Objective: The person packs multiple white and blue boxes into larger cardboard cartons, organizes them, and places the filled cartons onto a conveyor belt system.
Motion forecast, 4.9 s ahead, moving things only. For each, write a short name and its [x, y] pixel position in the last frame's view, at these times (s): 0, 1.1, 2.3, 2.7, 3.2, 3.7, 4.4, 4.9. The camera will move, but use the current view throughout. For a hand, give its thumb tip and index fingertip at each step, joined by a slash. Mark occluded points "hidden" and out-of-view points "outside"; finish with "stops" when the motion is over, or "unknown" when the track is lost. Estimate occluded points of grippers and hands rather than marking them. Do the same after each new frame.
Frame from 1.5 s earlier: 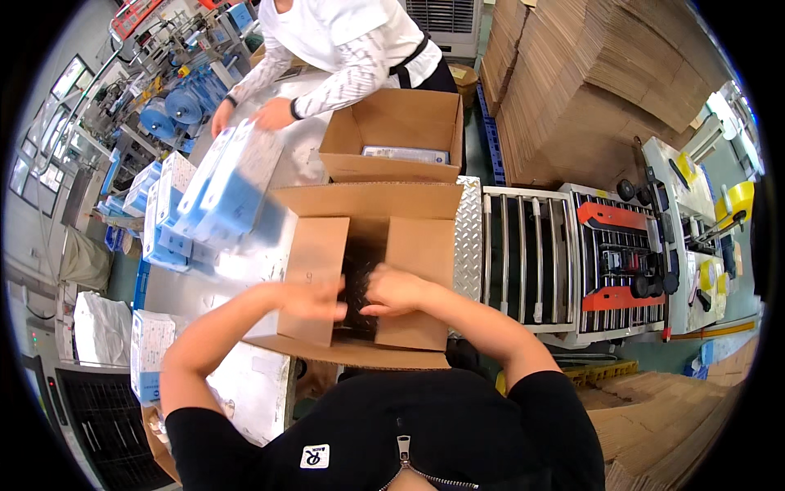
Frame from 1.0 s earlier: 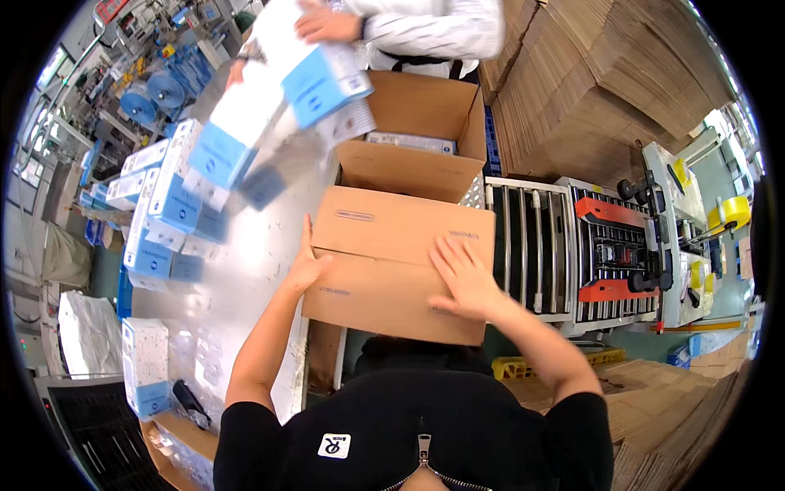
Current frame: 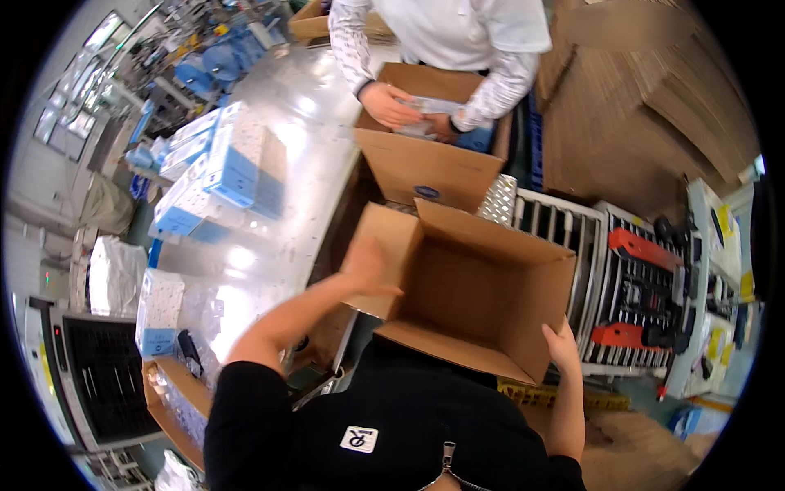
brown cardboard carton: [466, 295] [403, 263] stops
white and blue box: [235, 153] [215, 201] [581, 316] [536, 254] [433, 283] [419, 278] stops
white and blue box: [186, 199] [186, 199] [306, 174] [385, 299] [393, 277] stops
white and blue box: hidden [198, 165] [198, 165] [198, 165] [198, 165] [284, 171] [302, 268] [565, 320]
white and blue box: hidden [170, 163] [170, 163] [170, 163] [170, 163] [170, 163] [251, 188] [403, 300]
left hand: [399, 292]/[386, 250] [246, 208]/[245, 172] [276, 187]/[283, 151] [388, 313]/[411, 289] [286, 202]/[283, 185] [235, 195]/[237, 160] [233, 205]/[235, 171] [406, 317]/[440, 305]
right hand: [548, 324]/[555, 302] [293, 229]/[275, 190] [568, 356]/[569, 321] [523, 318]/[535, 291] [439, 298]/[428, 276] [324, 223]/[303, 184] [346, 270]/[328, 227] [574, 353]/[565, 324]

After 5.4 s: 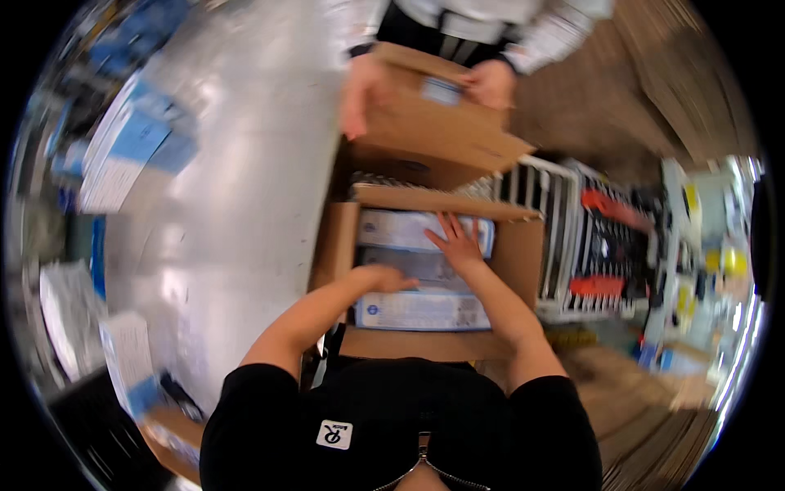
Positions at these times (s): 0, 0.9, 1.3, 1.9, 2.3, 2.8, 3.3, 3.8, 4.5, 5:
white and blue box: [426, 231] [425, 227] [409, 239] [409, 239] [409, 239] [409, 239] [409, 239] [409, 239] [409, 239] hidden
white and blue box: [423, 311] [374, 323] [374, 323] [410, 310] [408, 308] [408, 308] [408, 308] [408, 308] hidden hidden
white and blue box: [125, 153] [125, 153] [125, 153] [125, 153] [156, 171] [220, 183] [300, 233] [270, 288] [604, 232] [430, 227]
white and blue box: [135, 118] [135, 118] [135, 118] [135, 118] [135, 118] [135, 118] [184, 152] [181, 188] [395, 266] [427, 268]
clear plastic pieces: hidden [182, 325] [248, 291] [377, 237] [383, 242] hidden hidden hidden hidden hidden
left hand: [412, 293]/[402, 282] [180, 321]/[178, 320] [244, 279]/[246, 281] [376, 330]/[376, 306] [185, 201]/[160, 166] [211, 207]/[221, 144] [198, 200]/[185, 163] [196, 217]/[220, 190] [428, 279]/[432, 257] [365, 245]/[348, 226]
right hand: [449, 253]/[427, 235] [443, 254]/[438, 236] [319, 272]/[313, 252] [373, 247]/[376, 251] [376, 256]/[381, 247] [298, 217]/[270, 160] [328, 282]/[314, 223] [298, 299]/[220, 276] [569, 321]/[586, 266] [529, 269]/[555, 245]

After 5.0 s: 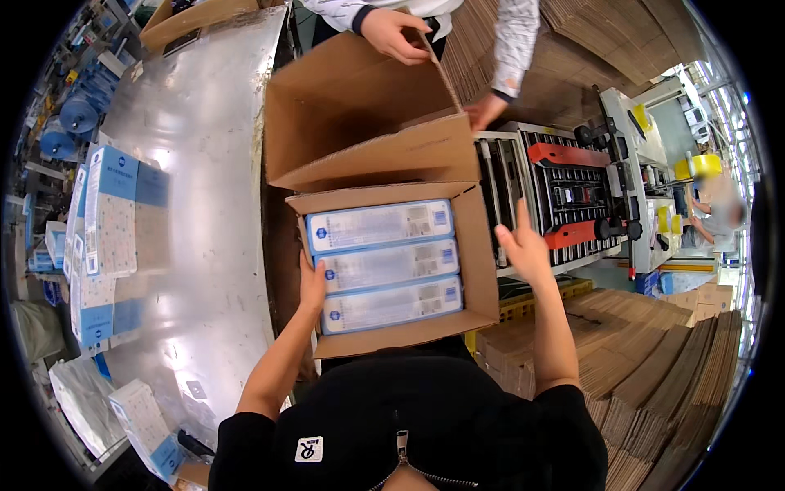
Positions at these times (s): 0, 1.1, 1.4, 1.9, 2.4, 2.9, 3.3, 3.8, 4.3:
brown cardboard carton: [392, 264] [461, 243] [547, 197] [618, 185] [623, 220] [623, 220] [623, 220] hidden hidden
brown cardboard carton: hidden hidden hidden hidden hidden hidden hidden [635, 379] [474, 267]
left hand: [322, 259]/[303, 246] [373, 247]/[353, 224] [455, 222]/[428, 201] [550, 177]/[531, 155] [403, 320]/[396, 314] [422, 283]/[426, 274] [578, 355]/[580, 362] [418, 275]/[436, 244] [341, 225]/[340, 206]
right hand: [482, 239]/[505, 208] [478, 236]/[497, 229] [530, 191]/[544, 185] [555, 195]/[571, 182] [475, 343]/[476, 335] unknown

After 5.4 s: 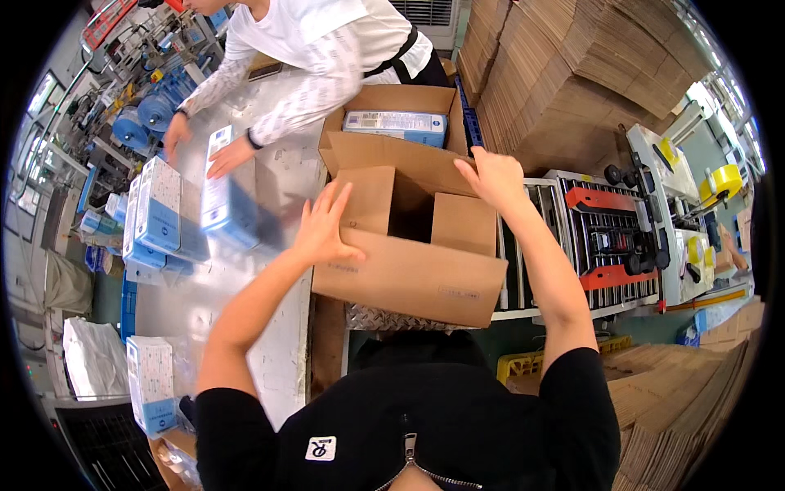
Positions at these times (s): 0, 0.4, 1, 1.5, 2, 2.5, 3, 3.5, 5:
brown cardboard carton: [411, 233] [478, 264] [465, 257] [425, 252] [401, 270] stops
white and blue box: hidden hidden [158, 214] [158, 214] [158, 214] [208, 233] [244, 256] [531, 230] [403, 279]
white and blue box: hidden hidden [134, 223] [134, 223] [136, 217] [185, 220] [197, 228] [393, 259] [375, 286]
white and blue box: hidden hidden hidden [111, 196] [111, 196] [111, 196] [111, 196] [111, 196] [178, 181]
left hand: [354, 256]/[343, 193] [369, 269]/[359, 270] [464, 284]/[466, 250] [361, 274]/[352, 280] [135, 235]/[124, 238] [193, 216]/[203, 218] [224, 244]/[216, 206] [374, 292]/[393, 246] [201, 173]/[189, 147]
right hand: [452, 182]/[469, 164] [552, 278]/[552, 261] [526, 280]/[545, 241] [502, 268]/[498, 253] [437, 254]/[438, 215] [272, 250]/[235, 217] [300, 268]/[259, 248] [559, 245]/[538, 231] [255, 197]/[264, 154]

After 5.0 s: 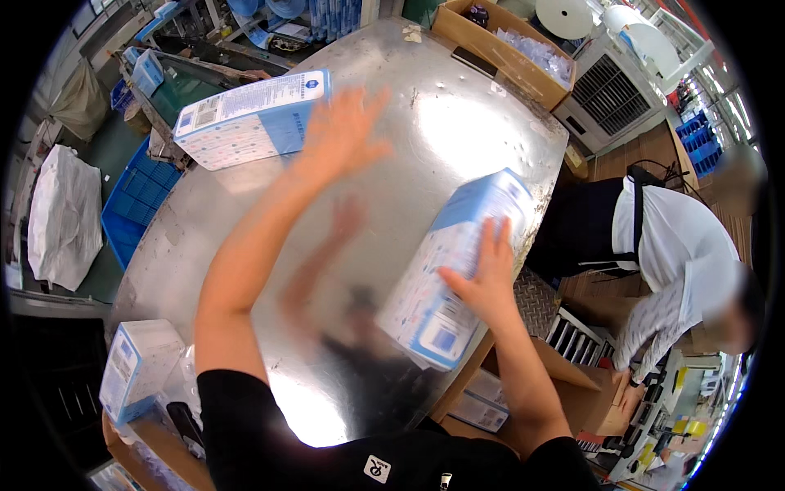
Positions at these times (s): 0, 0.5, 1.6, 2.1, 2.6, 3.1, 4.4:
white and blue box: [456, 268] [476, 287] [620, 431] [504, 369] [498, 366] [503, 378] [506, 370]
white and blue box: [251, 119] [361, 210] [487, 429] [474, 431] [486, 419] [486, 419] [489, 432]
clear plastic pieces: hidden hidden hidden hidden [218, 420] [312, 374] [486, 369]
left hand: [373, 156]/[380, 102] [308, 294]/[304, 291] [483, 438]/[510, 424] [475, 412]/[468, 398] [232, 412]/[219, 408] [323, 374]/[315, 376] [455, 431]/[473, 409]
right hand: [451, 272]/[490, 222] [440, 303]/[470, 236] [603, 443]/[598, 421] [493, 383]/[493, 362] [474, 358]/[474, 333] [493, 384]/[491, 366] [489, 369]/[486, 371]

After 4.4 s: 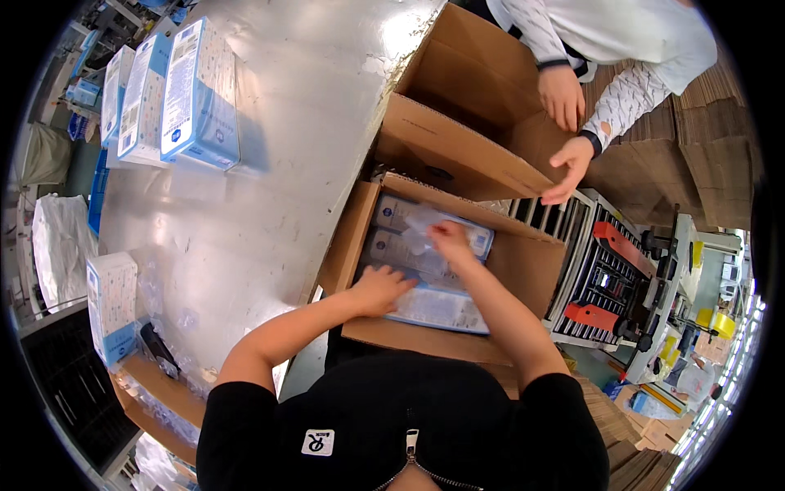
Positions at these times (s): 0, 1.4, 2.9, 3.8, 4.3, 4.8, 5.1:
brown cardboard carton: [442, 270] [442, 270] [460, 274] [505, 279] [548, 276] [650, 289] [650, 292]
white and blue box: [200, 93] [277, 223] [459, 226] hidden hidden hidden hidden
white and blue box: [145, 98] [182, 151] [446, 265] [446, 265] hidden hidden hidden
left hand: [392, 308]/[410, 279] [162, 224]/[144, 172] [373, 242]/[372, 219] [488, 238]/[498, 213] [447, 248]/[433, 224] [589, 257]/[579, 229] [604, 249]/[594, 232]
right hand: [423, 228]/[423, 232] [279, 229]/[238, 226] [509, 284]/[529, 255] [501, 296]/[547, 271] [545, 265]/[553, 259] [610, 268]/[625, 265] [594, 289]/[600, 283]

